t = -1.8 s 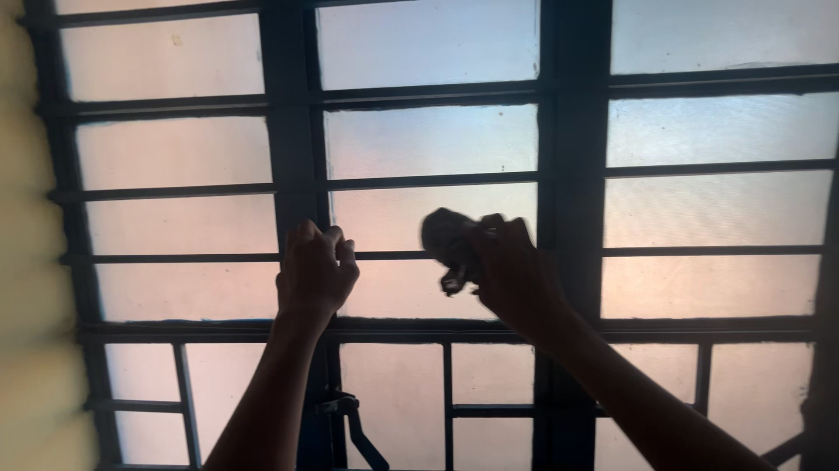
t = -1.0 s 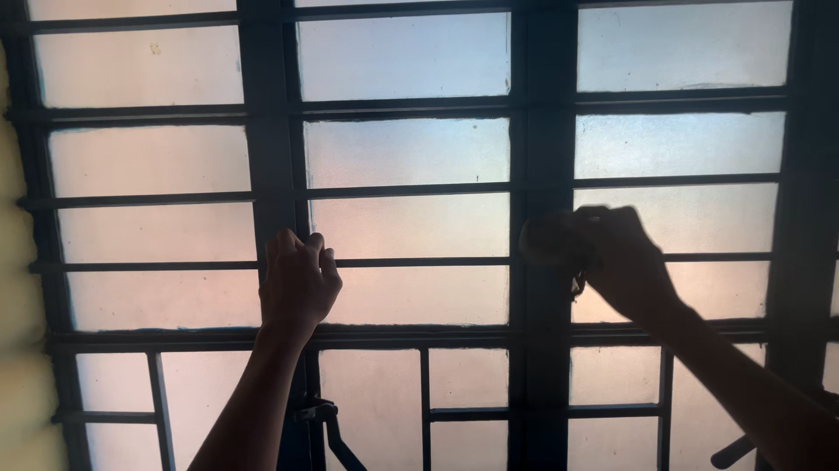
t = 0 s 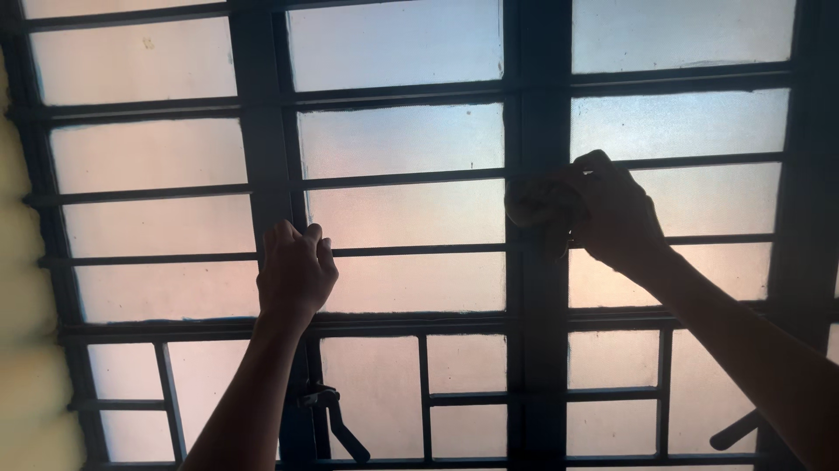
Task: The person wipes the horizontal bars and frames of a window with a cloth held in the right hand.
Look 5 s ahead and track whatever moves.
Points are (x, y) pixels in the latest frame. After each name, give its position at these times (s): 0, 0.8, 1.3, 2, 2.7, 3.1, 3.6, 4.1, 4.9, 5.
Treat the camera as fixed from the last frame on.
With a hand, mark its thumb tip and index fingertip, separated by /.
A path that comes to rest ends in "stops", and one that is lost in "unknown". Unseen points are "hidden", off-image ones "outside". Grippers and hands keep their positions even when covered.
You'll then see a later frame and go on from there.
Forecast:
dark crumpled cloth: (541, 207) (524, 215) (526, 218) (521, 228) (521, 224) (526, 213) (522, 227) (516, 242) (525, 312) (524, 310)
right hand: (552, 228)/(551, 181) (544, 226)/(528, 187) (546, 225)/(527, 184) (545, 236)/(524, 203) (548, 233)/(524, 201) (547, 219)/(526, 183) (547, 233)/(527, 196) (536, 262)/(521, 220) (534, 323)/(534, 291) (534, 325)/(535, 291)

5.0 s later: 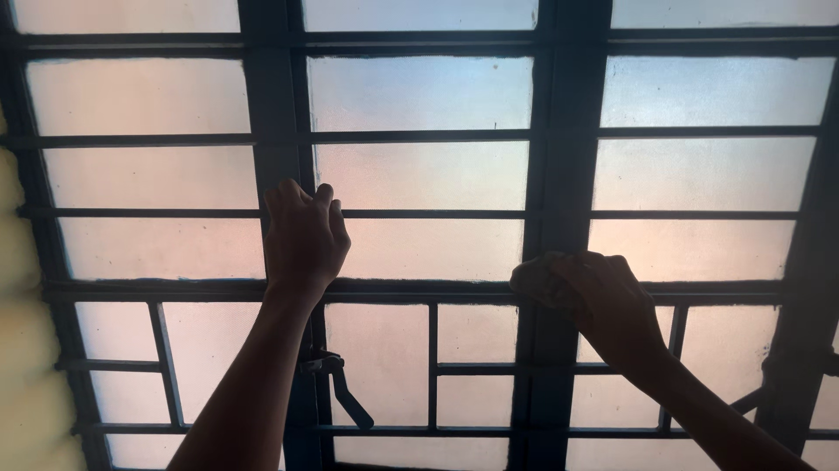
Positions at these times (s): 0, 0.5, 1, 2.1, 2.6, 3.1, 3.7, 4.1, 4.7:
dark crumpled cloth: (544, 280) (532, 287) (534, 282) (541, 264) (414, 265) (433, 292) (411, 276) (475, 271) (399, 269)
left hand: (336, 203)/(324, 193) (337, 203)/(325, 194) (337, 204)/(325, 197) (339, 204)/(328, 191) (418, 272)/(414, 244) (448, 295)/(430, 257) (431, 279)/(403, 255) (504, 285)/(489, 256) (396, 272)/(374, 249)
right hand: (553, 295)/(557, 260) (542, 296)/(541, 272) (545, 292)/(541, 264) (550, 282)/(558, 249) (410, 288)/(408, 266) (463, 308)/(469, 264) (580, 272)/(589, 285) stops

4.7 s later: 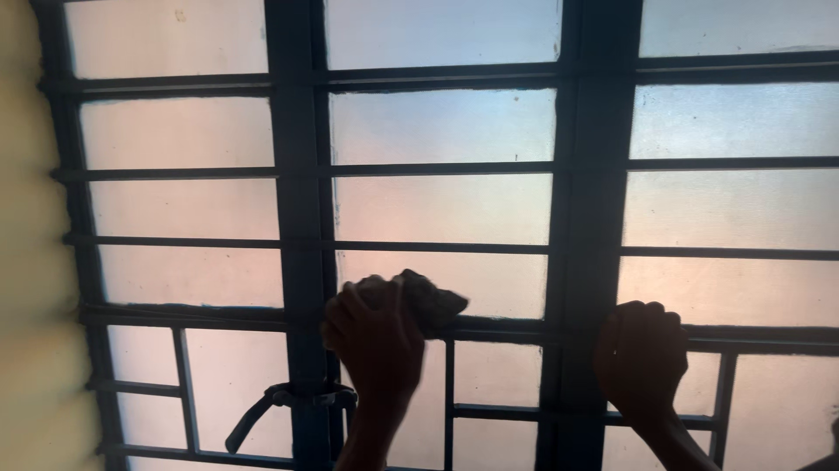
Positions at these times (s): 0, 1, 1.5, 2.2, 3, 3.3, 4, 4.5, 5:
dark crumpled cloth: (414, 302) (419, 295) (446, 302) (499, 307) (422, 297) (519, 311) (483, 310) (403, 305) (524, 299)
left hand: (412, 305)/(390, 280) (420, 309)/(392, 284) (439, 317)/(420, 285) (492, 339)/(469, 291) (420, 315)/(392, 281) (513, 322)/(500, 294) (483, 324)/(473, 285) (399, 309)/(383, 279) (556, 312)/(541, 296)

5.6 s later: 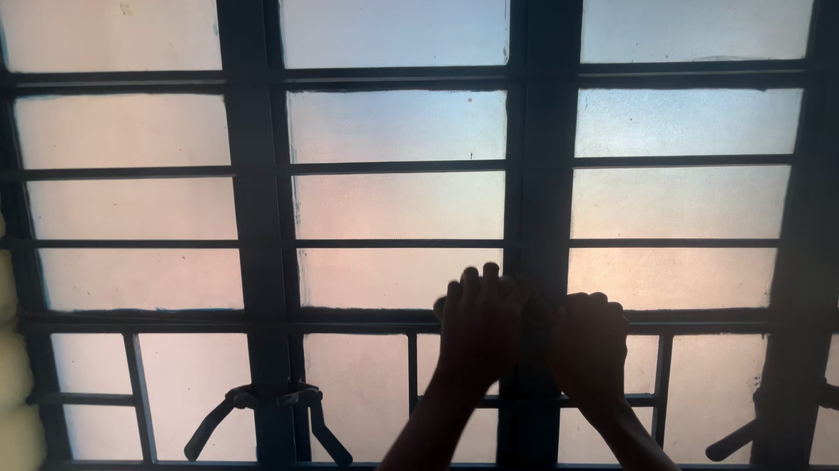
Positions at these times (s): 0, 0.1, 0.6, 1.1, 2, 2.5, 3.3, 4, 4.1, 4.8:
dark crumpled cloth: (509, 298) (496, 282) (497, 305) (357, 299) (383, 300) (370, 301) (353, 300) (373, 301) (343, 298) (397, 370)
left hand: (524, 306)/(511, 284) (516, 294)/(499, 269) (513, 313)/(501, 294) (365, 309)/(340, 279) (382, 315)/(364, 280) (367, 313)/(351, 279) (350, 313)/(332, 277) (370, 317)/(353, 278) (342, 309)/(324, 276) (401, 383)/(378, 349)

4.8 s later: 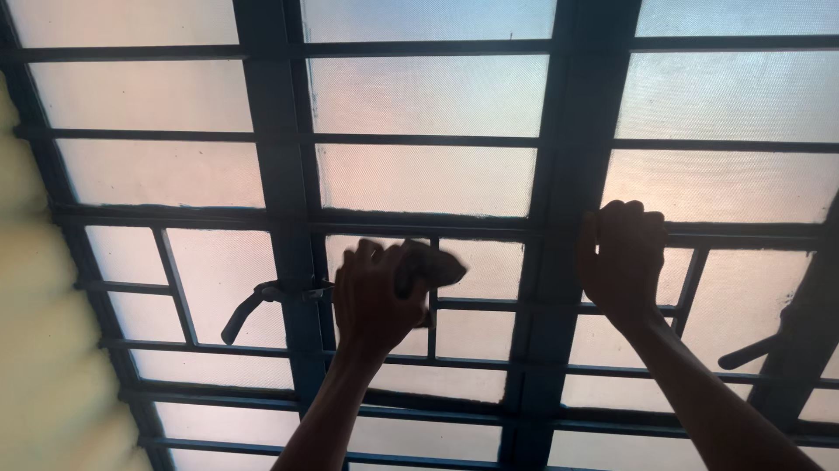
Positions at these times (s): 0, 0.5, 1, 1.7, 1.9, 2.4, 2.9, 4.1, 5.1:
dark crumpled cloth: (422, 268) (391, 235) (375, 207) (355, 231) (351, 198) (340, 194) (397, 207) (459, 189) (411, 216)
left hand: (426, 280)/(404, 248) (394, 237)/(374, 218) (366, 211)/(345, 192) (346, 226)/(335, 228) (343, 203)/(337, 201) (336, 207)/(315, 201) (400, 216)/(385, 209) (416, 176)/(418, 212) (377, 178)/(352, 172)
right hand: (588, 213)/(598, 234) (580, 241)/(598, 230) (550, 293)/(556, 288) (536, 327)/(537, 320) (529, 330)/(530, 325) (534, 365)/(537, 358) (510, 377)/(512, 374) (434, 235)/(449, 206) (416, 247)/(421, 217)

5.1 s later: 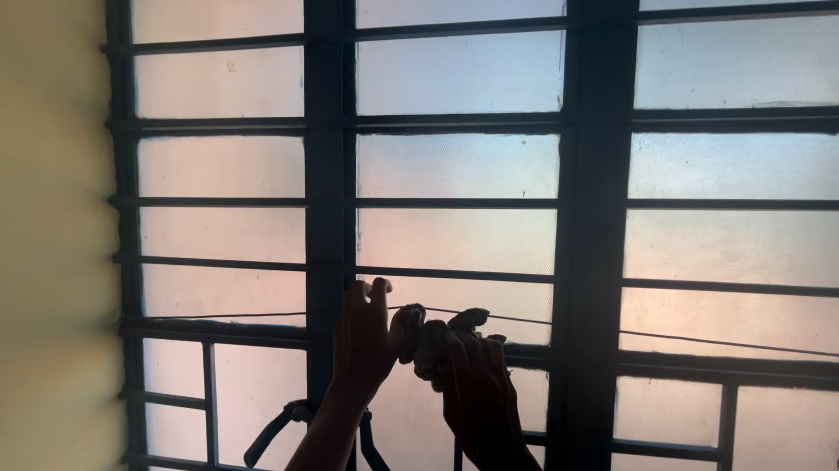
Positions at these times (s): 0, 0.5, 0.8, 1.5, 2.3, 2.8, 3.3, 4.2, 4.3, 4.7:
dark crumpled cloth: (439, 340) (509, 355) (485, 352) (427, 356) (408, 331) (492, 367) (478, 372) (491, 397) (498, 386) (500, 396)
long thin black wire: (459, 313) (460, 331) (455, 333) hidden hidden hidden hidden hidden hidden hidden
left hand: (410, 305)/(388, 298) (380, 337)/(360, 336) (362, 335)/(359, 335) (353, 343)/(358, 340) (372, 354)/(359, 343) (392, 373)/(393, 360) (408, 420)/(391, 404) (463, 404)/(446, 373) (482, 411)/(464, 371) (507, 412)/(475, 376)
right hand: (444, 371)/(449, 342) (542, 380)/(546, 347) (495, 370)/(497, 352) (459, 369)/(461, 364) (389, 358)/(378, 329) (519, 403)/(527, 385) (489, 405)/(494, 379) (504, 422)/(496, 393) (500, 418)/(499, 394) (499, 415)/(505, 383)

